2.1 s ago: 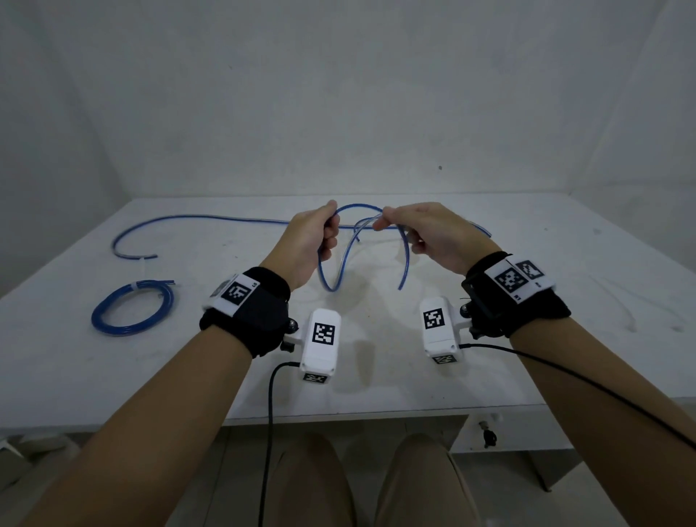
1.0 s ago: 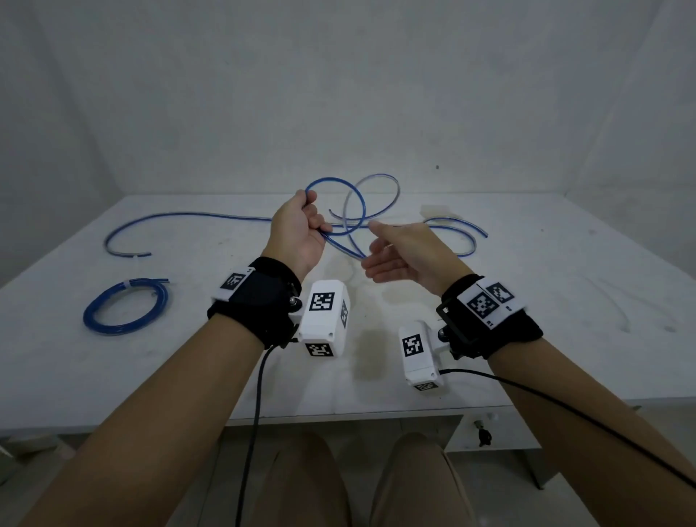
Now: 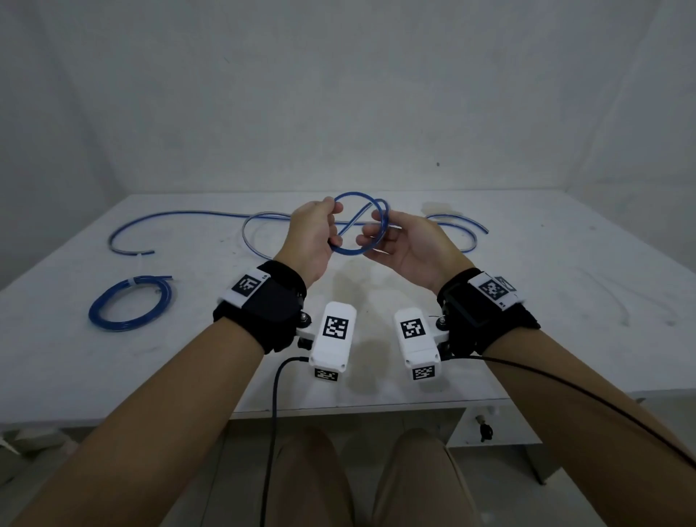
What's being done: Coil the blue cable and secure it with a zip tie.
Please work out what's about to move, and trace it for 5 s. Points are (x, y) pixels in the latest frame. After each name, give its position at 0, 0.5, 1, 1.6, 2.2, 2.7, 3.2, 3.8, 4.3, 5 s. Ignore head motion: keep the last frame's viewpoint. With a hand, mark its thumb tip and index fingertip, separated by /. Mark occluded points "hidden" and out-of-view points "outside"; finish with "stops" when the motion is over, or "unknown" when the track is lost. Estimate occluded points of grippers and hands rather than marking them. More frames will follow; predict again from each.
blue cable: (357, 223) (366, 250) (377, 255) (378, 219) (378, 217) (365, 221) (368, 256) (372, 257) (362, 237) (369, 236)
left hand: (329, 205)/(341, 211) (366, 216)/(365, 223) (377, 195)/(385, 219) (339, 199)/(337, 225) (367, 225)/(376, 231) (328, 194)/(347, 215) (359, 209)/(363, 233) (367, 208)/(369, 233) (341, 192)/(344, 215) (350, 185)/(349, 210)
right hand: (385, 214)/(372, 216) (383, 214)/(377, 237) (390, 211)/(397, 231) (425, 190)/(420, 204) (417, 199)/(408, 210) (398, 220)/(381, 228) (377, 191)/(372, 211) (371, 205)/(371, 223) (384, 191)/(376, 207) (386, 196)/(382, 204)

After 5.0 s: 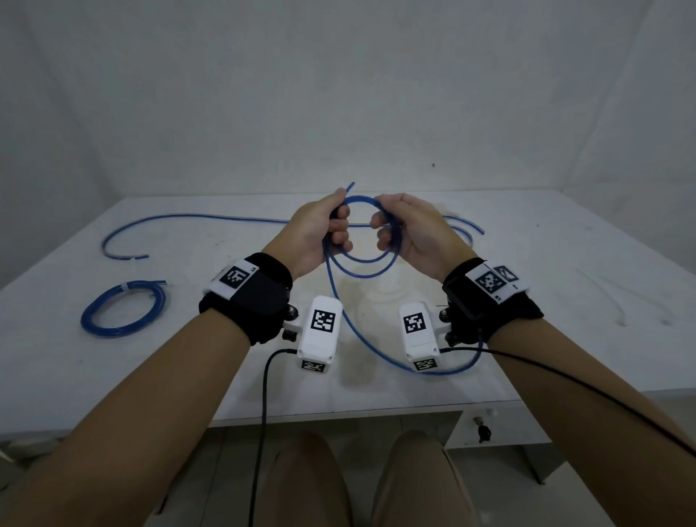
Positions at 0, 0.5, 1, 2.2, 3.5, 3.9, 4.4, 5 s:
blue cable: (364, 239) (366, 222) (371, 210) (371, 235) (373, 214) (366, 199) (366, 207) (337, 192)
left hand: (344, 188)/(344, 213) (333, 189)/(361, 219) (354, 226)/(365, 232) (339, 221)/(353, 226) (335, 194)/(336, 207) (342, 201)/(363, 214) (331, 195)/(344, 212) (296, 189)/(309, 196)
right hand: (380, 198)/(377, 206) (402, 201)/(386, 205) (408, 200)/(395, 202) (398, 199)/(380, 195) (413, 178)/(400, 180) (406, 178)/(394, 178) (403, 190)/(398, 194) (356, 225)/(345, 263)

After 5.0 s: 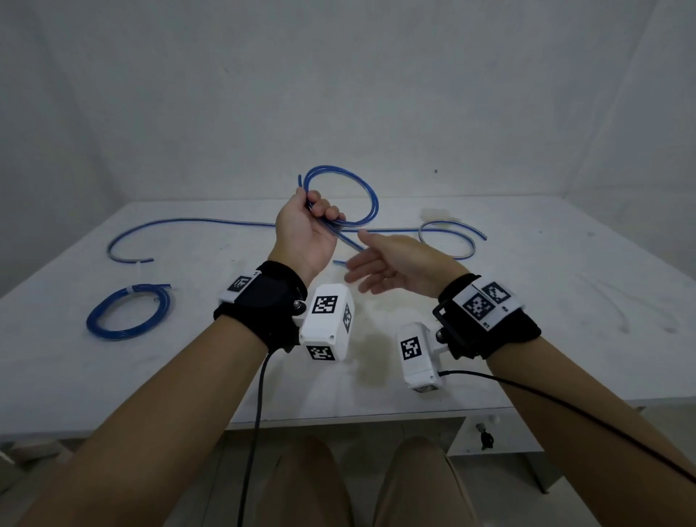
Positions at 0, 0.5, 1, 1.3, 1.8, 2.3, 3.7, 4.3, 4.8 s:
blue cable: (340, 198) (363, 218) (368, 235) (367, 254) (370, 274) (372, 274) (378, 244) (356, 213) (366, 234)
left hand: (301, 195)/(313, 202) (322, 211)/(332, 223) (336, 214)/(343, 231) (343, 219)/(360, 239) (360, 228)/(359, 237) (358, 222)/(363, 234) (342, 213)/(366, 252) (301, 201)/(322, 226) (336, 200)/(337, 230)
right hand: (359, 231)/(348, 268) (396, 212)/(381, 212) (398, 215)/(379, 217) (389, 209)/(374, 213) (379, 224)/(385, 235) (379, 223)/(382, 232) (406, 206)/(399, 220) (402, 196)/(369, 208) (397, 206)/(396, 219)

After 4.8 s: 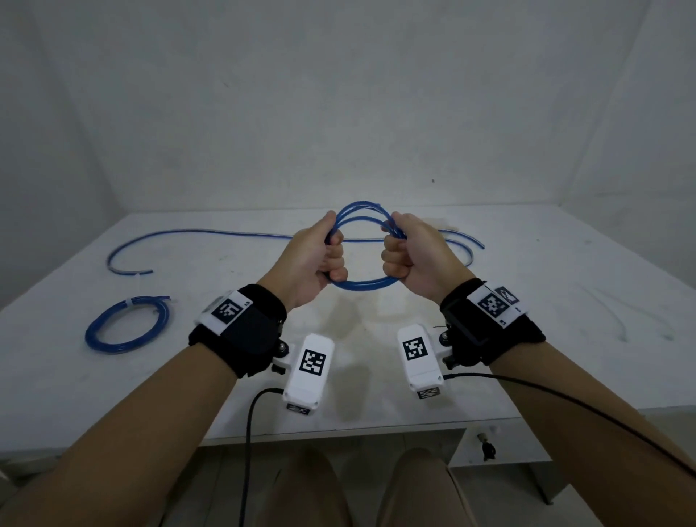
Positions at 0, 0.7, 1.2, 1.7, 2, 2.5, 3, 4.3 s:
blue cable: (364, 246) (367, 252) (374, 264) (375, 267) (383, 266) (494, 281) (593, 312) (373, 268)
white zip tie: (608, 309) (608, 309) (608, 309) (608, 309) (608, 309) hidden hidden (390, 222)
left hand: (334, 212)/(335, 242) (345, 213)/(339, 235) (351, 230)/(359, 244) (349, 224)/(358, 246) (359, 222)/(372, 239) (478, 234)/(491, 257) (573, 272)/(592, 292) (354, 237)/(371, 253)
right hand: (395, 217)/(394, 231) (391, 208)/(368, 226) (386, 220)/(380, 236) (378, 222)/(370, 229) (388, 227)/(384, 229) (524, 232)/(504, 241) (651, 324)/(634, 323) (402, 199)/(395, 205)

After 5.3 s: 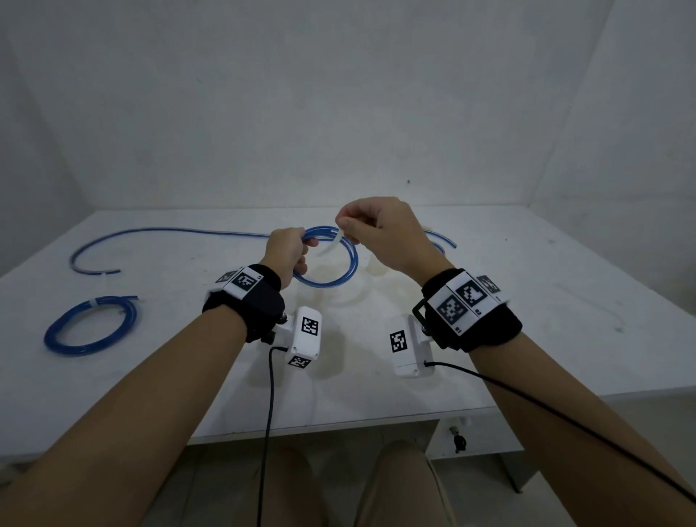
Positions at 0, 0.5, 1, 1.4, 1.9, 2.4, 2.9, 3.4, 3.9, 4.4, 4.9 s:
blue cable: (325, 258) (348, 282) (349, 290) (349, 297) (345, 298) (344, 300) (344, 301) (345, 302) (344, 303) (352, 302) (354, 300)
white zip tie: (331, 244) (348, 248) (355, 249) (362, 247) (364, 249) (367, 256) (365, 266) (359, 274) (354, 263) (363, 248) (358, 250)
left hand: (301, 232)/(316, 245) (337, 240)/(350, 259) (339, 243)/(346, 234) (346, 250)/(355, 246) (352, 253)/(359, 249) (352, 257)/(359, 253) (357, 256)/(362, 257) (359, 254)/(366, 260) (351, 262)/(356, 276) (357, 263)/(364, 280) (355, 254)/(358, 259)
right hand: (343, 219)/(337, 225) (359, 235)/(355, 236) (358, 236)/(355, 234) (366, 232)/(366, 224) (370, 228)/(370, 223) (370, 236)/(367, 233) (362, 251)/(362, 247) (358, 252)/(353, 253) (360, 238)/(356, 242) (370, 213)/(364, 222) (361, 226)/(353, 239)

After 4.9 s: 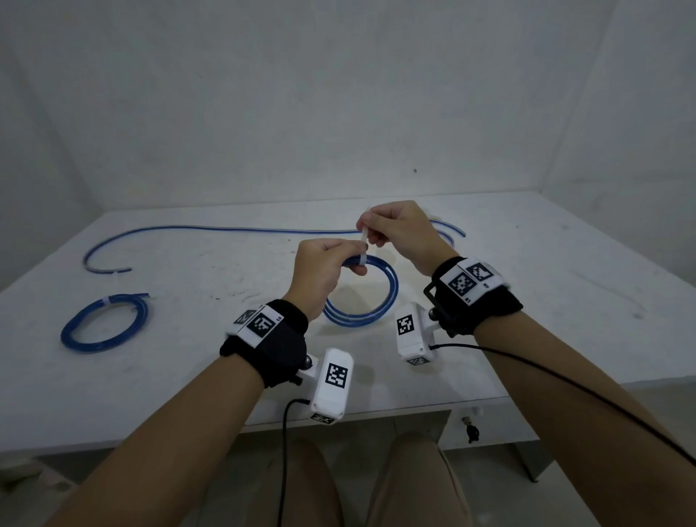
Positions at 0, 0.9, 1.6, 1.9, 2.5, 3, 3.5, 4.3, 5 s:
blue cable: (361, 291) (347, 264) (292, 254) (221, 262) (95, 297) (99, 315) stops
white zip tie: (363, 241) (335, 207) (275, 220) (205, 227) (78, 269) (89, 292) stops
blue cable: (259, 230) (259, 230) (259, 230) (259, 230) (259, 230) (259, 230) (301, 233) (367, 233) (286, 227)
left hand: (361, 245)/(364, 251) (332, 217)/(338, 227) (257, 239)/(274, 243) (178, 246)/(201, 250) (55, 304)/(52, 303) (62, 293)/(55, 304) (68, 263)/(64, 264) (174, 216)/(170, 209) (316, 234)/(324, 246)
right hand: (366, 217)/(359, 230) (366, 239)/(357, 238) (309, 227)/(304, 230) (248, 242)/(237, 242) (136, 282)/(131, 276) (129, 269)/(142, 270) (126, 269)/(127, 269) (228, 207)/(228, 200) (361, 222)/(364, 218)

